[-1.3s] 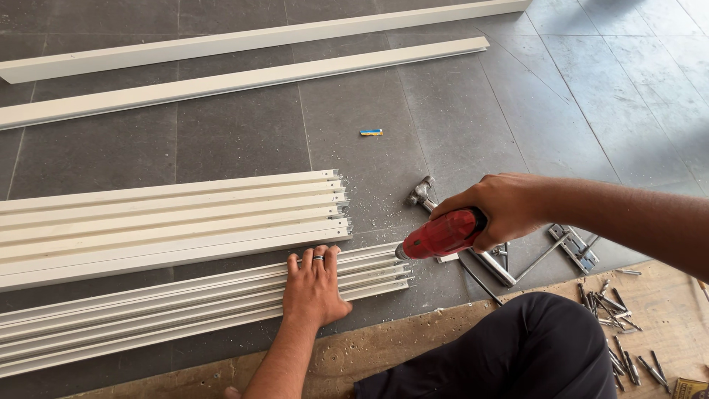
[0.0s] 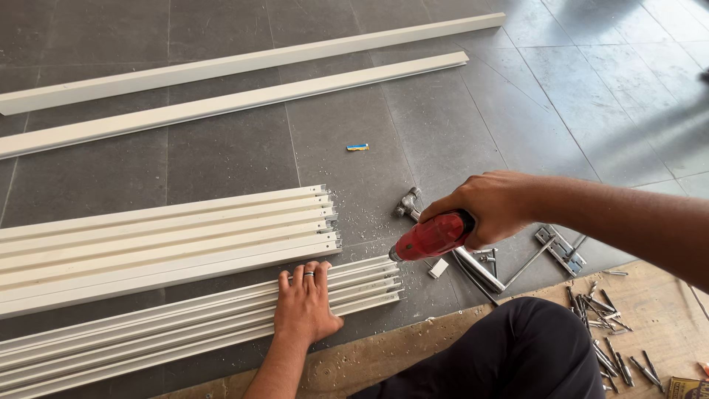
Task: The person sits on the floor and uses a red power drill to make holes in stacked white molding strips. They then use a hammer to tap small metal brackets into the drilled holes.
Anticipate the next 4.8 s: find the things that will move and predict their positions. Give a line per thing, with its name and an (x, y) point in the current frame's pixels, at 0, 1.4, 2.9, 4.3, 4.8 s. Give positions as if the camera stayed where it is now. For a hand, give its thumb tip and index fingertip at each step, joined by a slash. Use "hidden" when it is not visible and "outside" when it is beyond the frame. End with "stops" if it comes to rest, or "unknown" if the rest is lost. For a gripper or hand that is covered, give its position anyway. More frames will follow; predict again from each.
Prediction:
red power drill: (435, 236) (435, 231) (518, 220) (571, 320) (571, 320)
left hand: (336, 321)/(321, 262) (338, 320)/(322, 261) (333, 319)/(317, 260) (237, 336)/(236, 270) (237, 344)/(245, 286)
right hand: (475, 249)/(421, 224) (468, 251)/(422, 217) (541, 251)/(506, 203) (475, 286)/(478, 248) (322, 320)/(294, 313)

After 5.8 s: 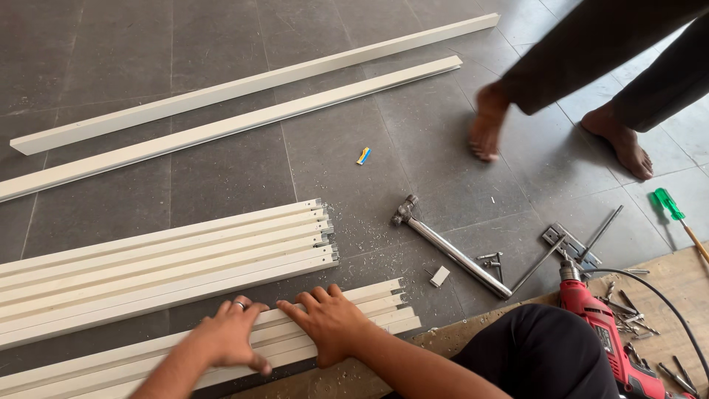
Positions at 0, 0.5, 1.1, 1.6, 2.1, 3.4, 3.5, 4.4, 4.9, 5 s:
red power drill: (595, 323) (586, 312) (576, 299) (556, 219) (445, 288) (451, 291) stops
bundle of white molding strips: (213, 351) (195, 354) (190, 344) stops
left hand: (265, 378)/(262, 310) (258, 369)/(253, 299) (341, 334)/(321, 278) (333, 326)/(314, 270) (343, 327)/(316, 271) stops
right hand: (324, 362)/(283, 301) (509, 280)/(515, 245) (574, 340)/(596, 294) (576, 266)/(570, 197) (482, 315)/(439, 260) (494, 314)/(448, 262) (494, 314)/(447, 263) (494, 313)/(452, 261) stops

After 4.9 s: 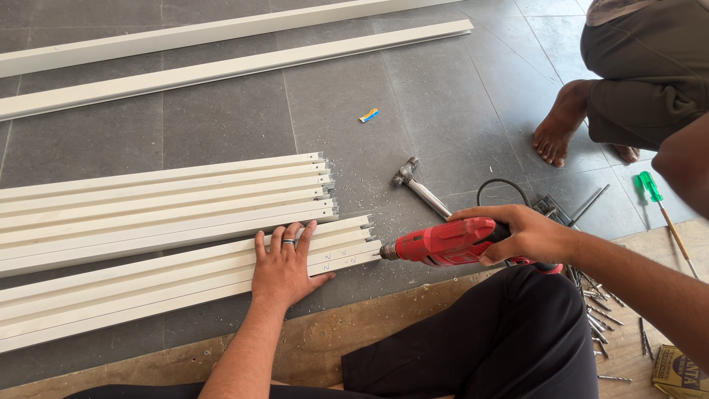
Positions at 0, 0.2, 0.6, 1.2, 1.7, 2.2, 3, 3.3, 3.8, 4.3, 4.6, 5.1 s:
red power drill: (450, 242) (449, 242) (446, 241) (448, 242) (450, 241) (452, 242) (444, 242) (412, 247) (406, 247) (402, 245) (405, 248) (406, 242)
right hand: (487, 266)/(450, 218) (489, 267)/(450, 219) (482, 264)/(447, 216) (483, 267)/(447, 217) (487, 266)/(450, 217) (490, 267)/(450, 219) (475, 269)/(440, 218) (442, 272)/(405, 230) (443, 253)/(390, 239) (441, 242)/(387, 238) (444, 243)/(389, 243) (447, 240)/(386, 239)

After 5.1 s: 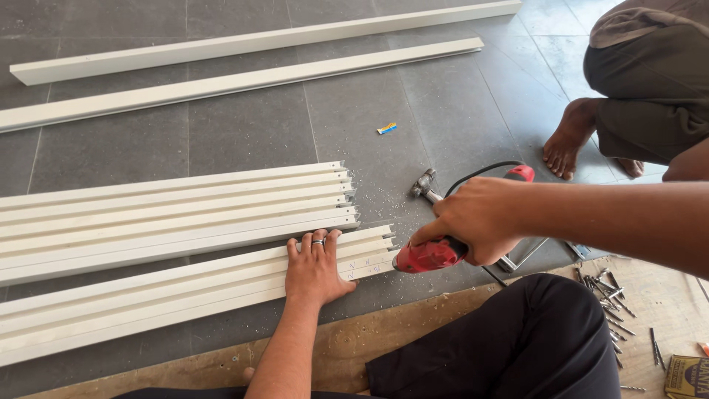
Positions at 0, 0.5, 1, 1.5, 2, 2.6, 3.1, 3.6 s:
red power drill: (433, 253) (446, 240) (445, 236) (433, 248) (423, 249) (428, 244) (436, 218) (429, 227)
right hand: (474, 251)/(412, 249) (486, 253)/(428, 225) (481, 253)/(430, 220) (477, 245)/(414, 241) (463, 236)/(406, 252) (468, 242)/(410, 242) (479, 232)/(422, 206) (470, 227)/(411, 217)

